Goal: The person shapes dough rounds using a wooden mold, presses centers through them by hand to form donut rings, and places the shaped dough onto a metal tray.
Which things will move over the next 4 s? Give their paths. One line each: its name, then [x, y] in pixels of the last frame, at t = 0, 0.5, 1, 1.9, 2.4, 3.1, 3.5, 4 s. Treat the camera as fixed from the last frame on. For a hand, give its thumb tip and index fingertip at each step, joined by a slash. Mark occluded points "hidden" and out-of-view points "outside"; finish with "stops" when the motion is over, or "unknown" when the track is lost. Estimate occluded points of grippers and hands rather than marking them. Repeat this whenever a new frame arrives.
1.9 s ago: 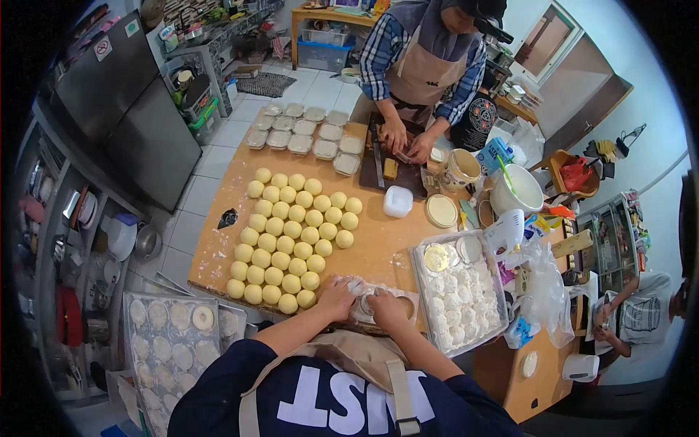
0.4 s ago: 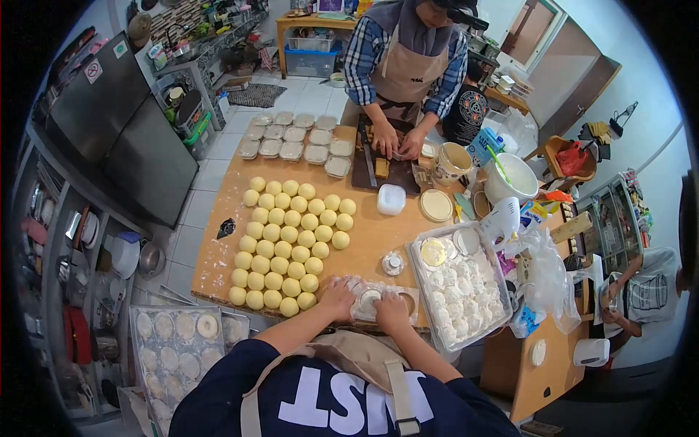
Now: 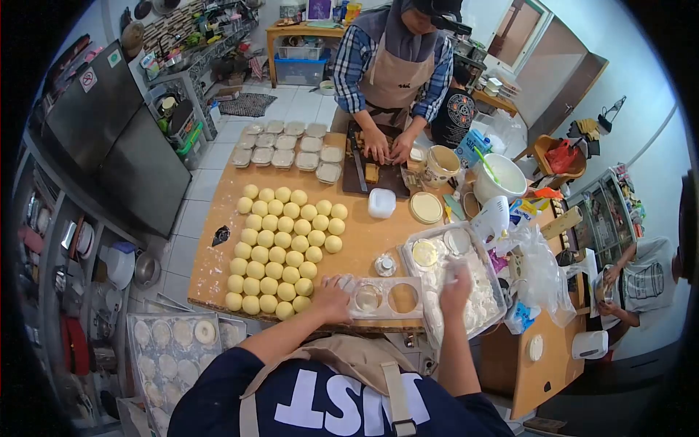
three-hole flat dough mold: [371, 297] [300, 252] [310, 273] [369, 303] stops
floured dough ring: [368, 297] [364, 305] [365, 309] [437, 280] [429, 270] [482, 274] [498, 280] [445, 268]
left hand: [349, 322]/[352, 283] [292, 308]/[259, 261] [299, 322]/[270, 275] [381, 315]/[374, 279] [415, 275]/[412, 261] [466, 268]/[461, 255] [478, 266]/[477, 254] [416, 251]/[423, 234]
right hand: [450, 267]/[445, 259] [375, 301]/[371, 291] [371, 309]/[371, 298] [430, 280]/[429, 265] [414, 276]/[427, 260] [461, 273]/[483, 253] [474, 274]/[503, 253] [427, 253]/[451, 220]

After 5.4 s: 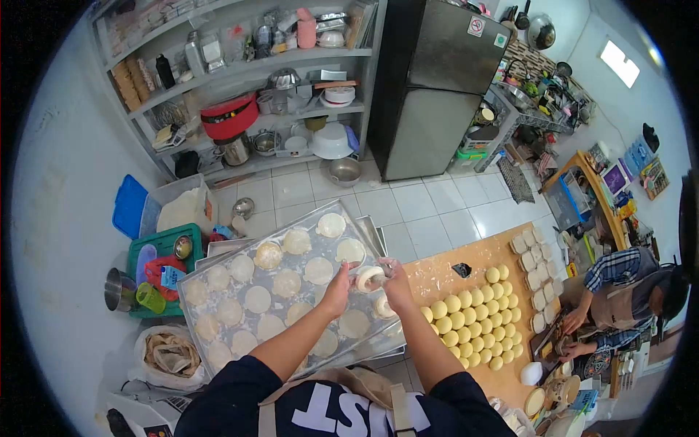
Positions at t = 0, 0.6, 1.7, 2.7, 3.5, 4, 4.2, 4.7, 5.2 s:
floured dough ring: [370, 279] [372, 279] [392, 277] [384, 276] [370, 277] stops
left hand: [344, 261]/[361, 263] [358, 257]/[367, 264] [376, 244]/[396, 259] [359, 246]/[385, 257] [362, 257]/[359, 259] [362, 296]/[365, 283] [364, 297]/[367, 280] [364, 298]/[361, 278] [364, 295]/[366, 282]
right hand: [374, 277]/[380, 258] [376, 262]/[375, 261] [410, 256]/[403, 257] [402, 258]/[396, 255] [376, 267]/[385, 265] [388, 284]/[384, 276] [386, 279]/[377, 273] [383, 282]/[374, 271] [386, 286]/[375, 276]

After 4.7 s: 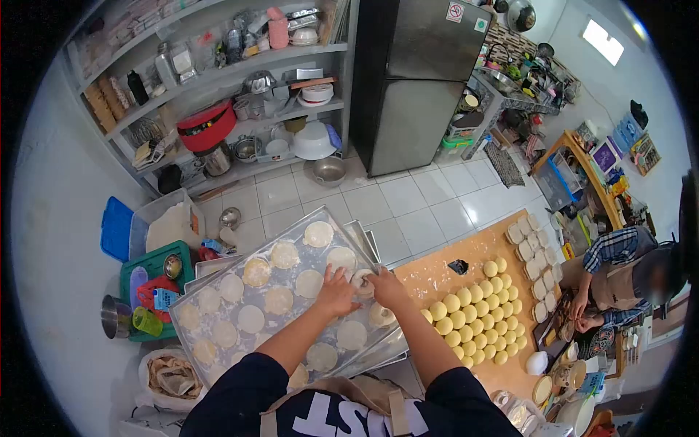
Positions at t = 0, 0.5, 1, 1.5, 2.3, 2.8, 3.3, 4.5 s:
left hand: [360, 308]/[354, 287] [359, 304]/[360, 291] [360, 304]/[363, 293] [349, 308]/[348, 273] [363, 303]/[355, 296] [356, 304]/[356, 291] [364, 313]/[372, 282] [483, 412]/[503, 393]
right hand: [377, 289]/[367, 279] [381, 293]/[369, 284] [385, 295]/[372, 284] [385, 297]/[379, 285] [447, 357]/[449, 347] [452, 364]/[454, 357] [473, 378]/[477, 370] outside

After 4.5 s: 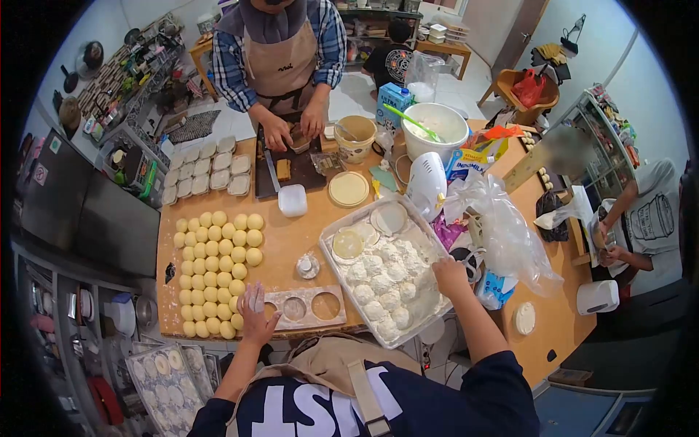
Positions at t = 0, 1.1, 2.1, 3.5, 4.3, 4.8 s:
small round dough press: [308, 265] [308, 265] [291, 307] [293, 309] [300, 302] [293, 307]
left hand: [281, 314]/[260, 287] [276, 330]/[275, 291] [270, 328]/[268, 293] stops
right hand: [441, 275]/[439, 271] [295, 309]/[293, 294] [295, 310]/[288, 303] [294, 311]/[288, 305] [300, 307]/[294, 301] [294, 310]/[290, 307]

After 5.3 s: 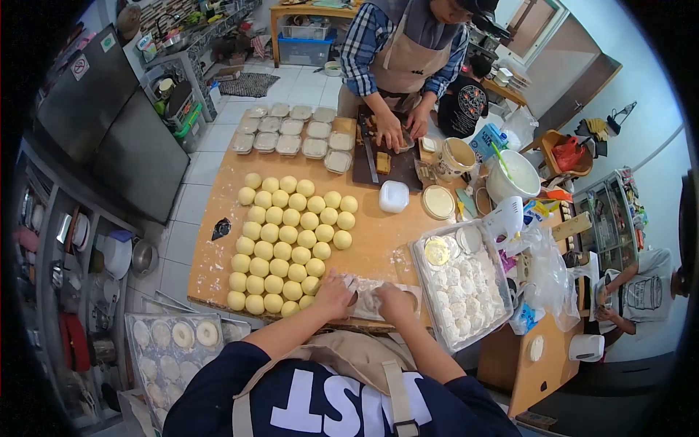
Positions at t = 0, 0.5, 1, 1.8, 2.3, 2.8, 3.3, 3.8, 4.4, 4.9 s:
small round dough press: [375, 299] [373, 300] [371, 300] [371, 300] [384, 289] [373, 300] [385, 279] [394, 263] stops
left hand: [345, 314]/[354, 280] [346, 317]/[355, 280] [346, 317]/[353, 280] [345, 316]/[354, 281] [346, 316]/[354, 281] [346, 315]/[355, 280] [347, 313]/[354, 279] [346, 317]/[354, 281] [346, 318]/[355, 285] [348, 323]/[347, 300]
right hand: [384, 303]/[377, 296] [385, 306]/[378, 299] [382, 304]/[374, 297] [382, 304]/[373, 297] [396, 294]/[387, 286] [384, 305]/[377, 300] [391, 285]/[385, 277] [388, 305]/[384, 297] [379, 306]/[376, 296] [462, 284]/[462, 275]

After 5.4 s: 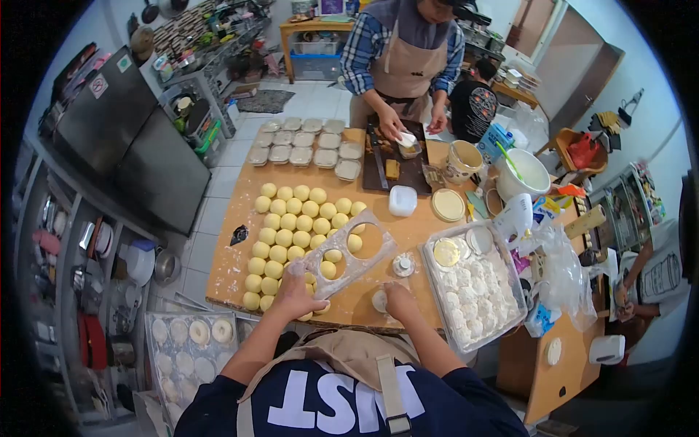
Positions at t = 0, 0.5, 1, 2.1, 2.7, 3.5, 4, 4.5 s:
three-hole flat dough mold: [339, 259] [354, 289] [386, 306] [385, 306] [385, 306] [385, 306] hidden hidden
floured dough ring: [381, 300] [414, 301] [445, 295] [428, 272] [436, 282] [344, 304] [198, 344] [172, 352]
left hand: [324, 303]/[302, 260] [346, 330]/[329, 292] [372, 336]/[364, 314] [422, 281]/[415, 271] [424, 282]/[423, 266] [314, 315]/[329, 280] [174, 349]/[188, 334] [160, 368]/[166, 350]
right hand: [391, 300]/[387, 288] [417, 306]/[417, 295] [443, 297]/[444, 283] [428, 277]/[437, 259] [429, 278]/[447, 243] [340, 296]/[350, 251] [199, 340]/[192, 324] [157, 337]/[162, 334]

